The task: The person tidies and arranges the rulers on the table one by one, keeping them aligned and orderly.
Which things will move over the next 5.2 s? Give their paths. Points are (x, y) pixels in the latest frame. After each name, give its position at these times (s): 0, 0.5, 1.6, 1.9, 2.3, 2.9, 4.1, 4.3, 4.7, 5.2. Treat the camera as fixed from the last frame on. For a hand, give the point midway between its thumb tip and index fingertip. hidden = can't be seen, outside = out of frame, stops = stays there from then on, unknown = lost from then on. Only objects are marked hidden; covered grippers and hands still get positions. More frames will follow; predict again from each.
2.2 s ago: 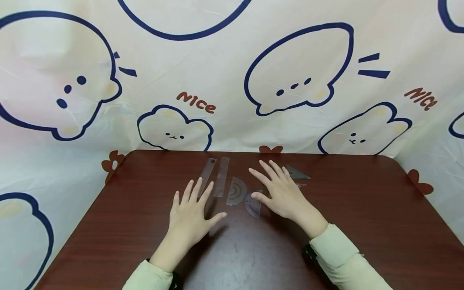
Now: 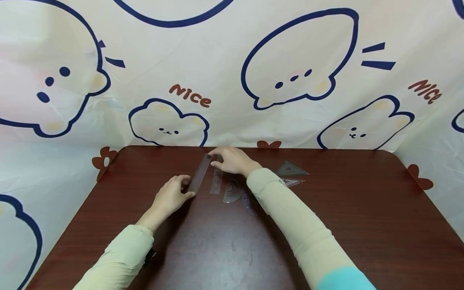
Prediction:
clear straight ruler with dark label: (199, 173) (199, 173) (200, 172) (199, 172) (200, 172) (201, 170) (188, 180) (187, 184) (209, 215) (209, 215)
left hand: (187, 185) (188, 185) (190, 187) (190, 187) (190, 187) (190, 189) (178, 200) (176, 202) (182, 211) (190, 227)
right hand: (205, 159) (203, 157) (203, 158) (202, 158) (202, 157) (202, 156) (188, 165) (187, 168) (189, 170) (207, 177)

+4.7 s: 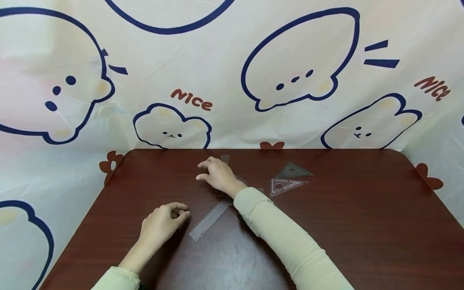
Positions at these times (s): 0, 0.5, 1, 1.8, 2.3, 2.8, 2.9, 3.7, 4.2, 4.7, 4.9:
clear straight ruler with dark label: (211, 217) (211, 217) (212, 216) (212, 216) (210, 215) (196, 209) (191, 209) (166, 223) (149, 227) (135, 232) (132, 235)
left hand: (185, 213) (194, 229) (194, 232) (194, 232) (192, 231) (185, 232) (183, 230) (160, 241) (144, 246) (127, 255) (126, 257)
right hand: (193, 172) (210, 179) (225, 195) (224, 199) (222, 196) (203, 185) (197, 183) (174, 192) (159, 198) (148, 206) (145, 209)

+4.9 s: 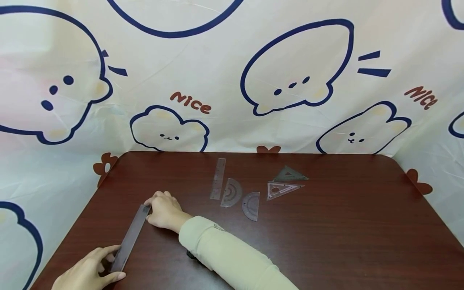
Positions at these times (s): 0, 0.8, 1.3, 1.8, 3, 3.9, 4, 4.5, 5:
left hand: (119, 261) (127, 254) (153, 237) (174, 221) (204, 201) (210, 192) stops
right hand: (140, 211) (141, 213) (160, 200) (181, 187) (218, 168) (218, 161) (217, 160) (219, 159) (217, 156)

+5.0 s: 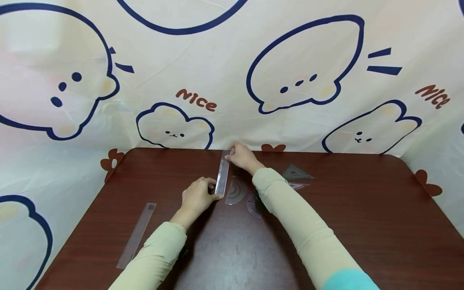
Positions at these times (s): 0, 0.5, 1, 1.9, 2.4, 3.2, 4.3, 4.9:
clear straight ruler: (223, 173) (225, 177) (221, 178) (214, 184) (209, 192) (202, 206) (180, 225) (166, 237)
left hand: (215, 189) (217, 192) (211, 192) (204, 201) (198, 210) (192, 224) (169, 246) (157, 258)
right hand: (222, 153) (222, 150) (221, 150) (218, 157) (213, 165) (205, 177) (186, 194) (175, 204)

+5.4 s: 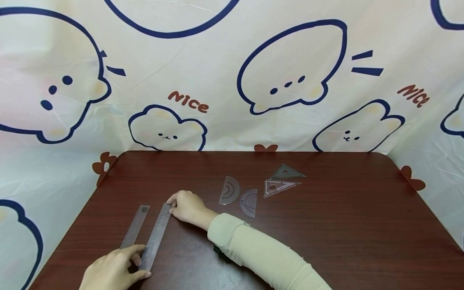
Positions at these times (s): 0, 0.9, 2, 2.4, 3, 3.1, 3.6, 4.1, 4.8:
clear straight ruler: (155, 238) (148, 241) (147, 242) (143, 244) (144, 242) (144, 240) (138, 236) stops
left hand: (146, 261) (138, 265) (138, 263) (138, 264) (140, 262) (141, 259) (149, 246) (155, 239) (168, 226)
right hand: (163, 208) (156, 211) (155, 213) (154, 213) (154, 213) (154, 212) (157, 210) (167, 203) (185, 193)

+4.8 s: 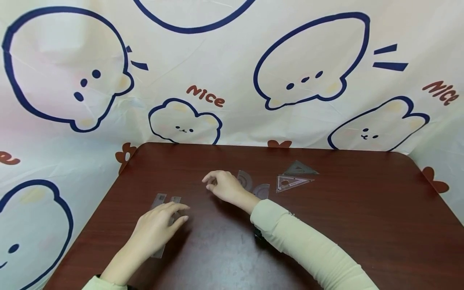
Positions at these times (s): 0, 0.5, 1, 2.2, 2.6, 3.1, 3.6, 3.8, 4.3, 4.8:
left hand: (184, 214) (193, 213) (200, 210) (223, 199) (226, 197) (228, 194) (230, 186) (231, 184) (230, 175) (232, 173)
right hand: (200, 184) (210, 180) (222, 176) (240, 171) (241, 172) (241, 172) (241, 173) (241, 173) (243, 176) (241, 186)

